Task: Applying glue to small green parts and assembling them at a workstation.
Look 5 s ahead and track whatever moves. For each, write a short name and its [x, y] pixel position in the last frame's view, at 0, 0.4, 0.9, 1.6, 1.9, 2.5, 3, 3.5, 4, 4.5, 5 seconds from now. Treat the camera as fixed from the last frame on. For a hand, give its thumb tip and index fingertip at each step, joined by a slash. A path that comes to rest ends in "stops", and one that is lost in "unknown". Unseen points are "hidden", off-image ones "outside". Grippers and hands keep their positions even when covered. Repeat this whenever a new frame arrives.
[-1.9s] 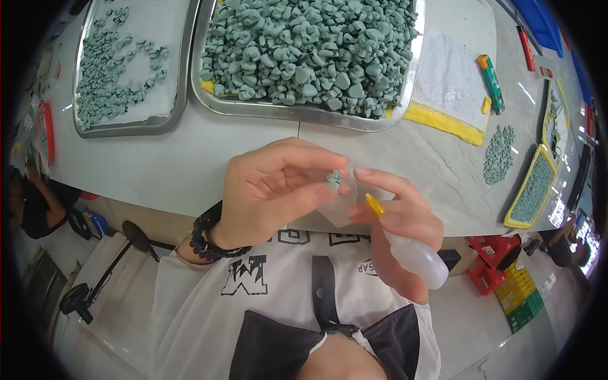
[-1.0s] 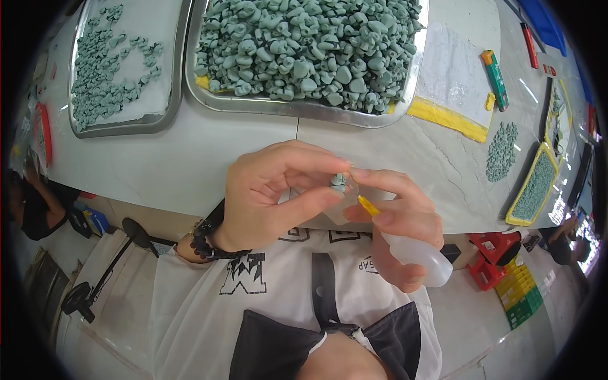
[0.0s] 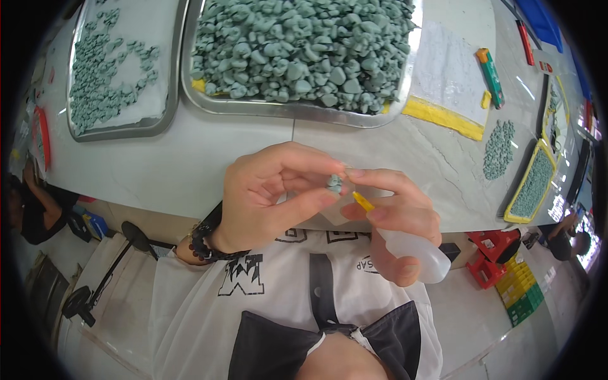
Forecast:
glue bottle with yellow nozzle: [409, 248] [427, 184] [433, 159] stops
small green molded body part: [334, 183] [310, 186] [303, 176] [349, 232] [349, 228] [346, 225] [344, 220] [343, 211] [343, 212] [342, 204] [336, 195]
tiny green attachment piece: hidden hidden hidden [371, 213] [370, 204] [362, 208] [358, 208] [349, 224] [347, 211] [346, 203] hidden
left hand: [322, 198]/[331, 165] [311, 196]/[322, 170] [307, 191]/[314, 162] [331, 234]/[365, 195] [331, 237]/[363, 199] [331, 234]/[360, 199] [330, 232]/[358, 200] [328, 222]/[350, 193] [328, 212]/[350, 199] [324, 203]/[346, 195] [318, 196]/[337, 184]
right hand: [412, 276]/[380, 214] [423, 170]/[431, 157] [513, 142]/[518, 140] [393, 220]/[401, 216] [373, 213]/[382, 202] [365, 213]/[374, 203] [368, 212]/[376, 204] [361, 233]/[370, 220] [359, 217]/[365, 209] [353, 211]/[362, 204] [349, 202]/[357, 191]

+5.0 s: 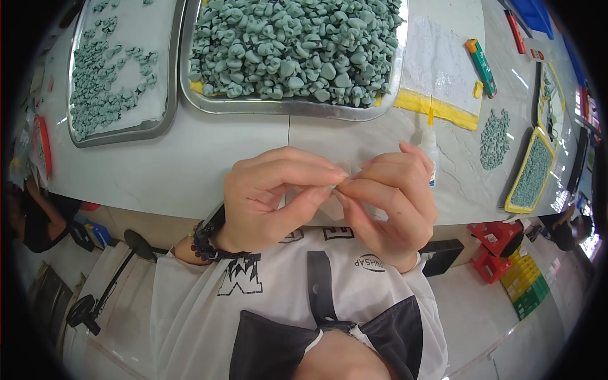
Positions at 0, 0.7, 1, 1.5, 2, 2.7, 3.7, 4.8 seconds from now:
glue bottle with yellow nozzle: [428, 152] [428, 152] [428, 152] [428, 152] [461, 251] [401, 243] [401, 241] [397, 239]
small green molded body part: [332, 188] [141, 83] hidden hidden hidden hidden hidden hidden
small green molded body part: hidden hidden hidden outside [300, 174] [318, 170] stops
left hand: [314, 191]/[332, 177] [129, 109]/[125, 93] outside outside [288, 191]/[300, 158] [306, 181]/[318, 148] [307, 186]/[321, 156] [307, 185]/[321, 156]
right hand: [346, 195]/[352, 183] [376, 204]/[386, 192] [400, 211]/[407, 202] [439, 198]/[466, 172] [391, 297]/[458, 214] [416, 294]/[361, 207] [403, 273]/[356, 207] [394, 277]/[354, 204]

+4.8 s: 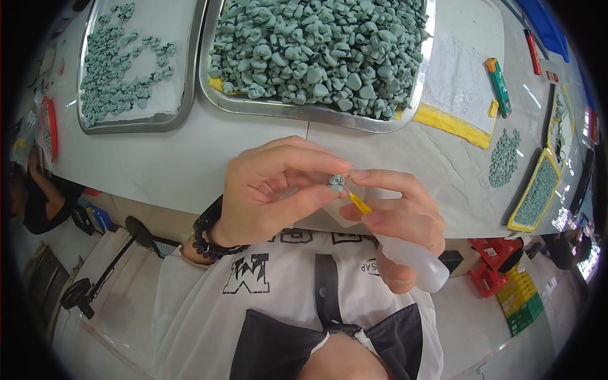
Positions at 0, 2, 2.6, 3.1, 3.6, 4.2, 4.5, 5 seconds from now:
glue bottle with yellow nozzle: [409, 254] [424, 170] stops
small green molded body part: [336, 182] [332, 186] [334, 187] [348, 222] [345, 226] [344, 208] stops
tiny green attachment piece: hidden hidden hidden [371, 214] [360, 214] [356, 227] [351, 216] [350, 208]
left hand: [324, 193]/[341, 166] [319, 193]/[339, 170] [324, 196]/[340, 170] [332, 233]/[364, 192] [328, 235]/[358, 206] [329, 220]/[357, 192] [329, 217]/[356, 196] [326, 209]/[349, 199]

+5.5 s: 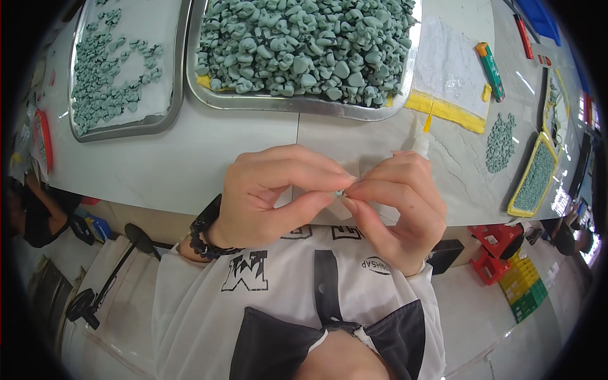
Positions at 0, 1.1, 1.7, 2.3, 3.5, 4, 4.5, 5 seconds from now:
glue bottle with yellow nozzle: [418, 149] [418, 149] [418, 149] [418, 149] [369, 239] [411, 255] [414, 250] [416, 250]
small green molded body part: hidden hidden hidden [249, 310] [334, 171] [331, 175] [337, 177] [337, 178]
left hand: [319, 197]/[342, 185] [320, 192]/[335, 175] outside [264, 278]/[270, 273] [312, 176]/[340, 168] [313, 179]/[343, 155] [319, 182]/[346, 157] [319, 185]/[347, 159]
right hand: [355, 201]/[361, 193] [350, 192]/[358, 180] [401, 227]/[419, 208] [413, 199]/[452, 153] [326, 227]/[340, 215] [429, 322]/[370, 222] [423, 299]/[362, 216] [424, 293]/[367, 215]

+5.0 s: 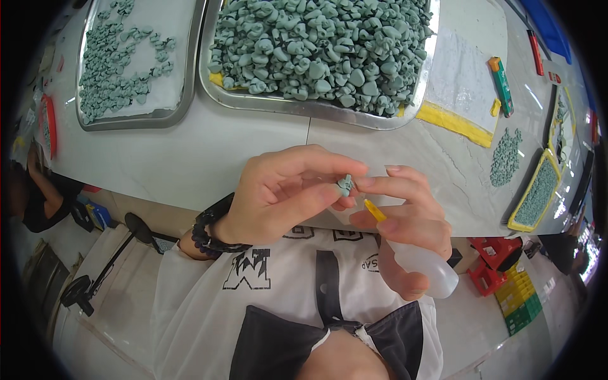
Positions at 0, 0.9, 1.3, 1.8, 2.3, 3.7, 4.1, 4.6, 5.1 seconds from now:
glue bottle with yellow nozzle: [418, 260] [446, 248] [423, 163] stops
small green molded body part: [345, 185] [337, 186] [324, 185] [332, 190] [349, 216] [350, 233] [347, 229] [344, 227] [342, 214]
tiny green attachment piece: hidden hidden hidden hidden hidden [370, 225] [368, 222] [367, 220] [354, 231]
left hand: [327, 191]/[356, 167] [318, 194]/[346, 167] [312, 194]/[333, 167] [323, 194]/[337, 172] [333, 213]/[363, 180] [333, 234]/[358, 223] [331, 231]/[355, 219] [328, 229]/[357, 216] [324, 217]/[342, 198]
right hand: [423, 303]/[372, 223] [430, 238]/[425, 193] [504, 162]/[514, 159] [519, 145]/[523, 145] [397, 196]/[404, 205] [380, 231]/[392, 217] [378, 229]/[390, 215] [378, 226]/[384, 213] [352, 233]/[365, 221]

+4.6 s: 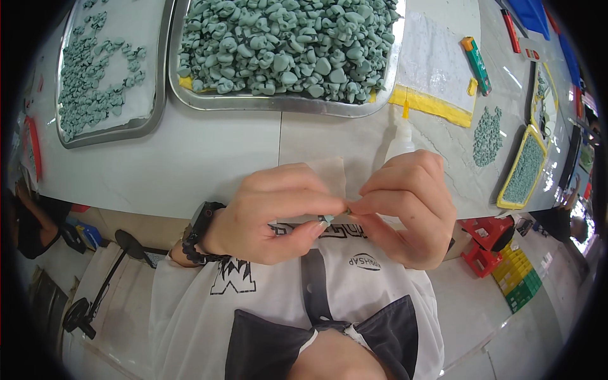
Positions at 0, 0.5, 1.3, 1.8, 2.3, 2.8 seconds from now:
small green molded body part: [326, 219] [321, 206] [324, 218] [319, 220] [317, 211] [316, 205]
tiny green attachment piece: [349, 210] [335, 222] [329, 218] [323, 219] [322, 210] [321, 203]
left hand: [310, 223]/[338, 207] [303, 210]/[319, 190] [306, 214]/[318, 209] [300, 219]/[309, 212] [298, 216]/[311, 197] [298, 211]/[308, 192]
right hand: [361, 216]/[365, 201] [333, 225]/[345, 211] [327, 220]/[338, 208] [323, 223]/[335, 212] [327, 217]/[333, 205] [332, 211]/[336, 195]

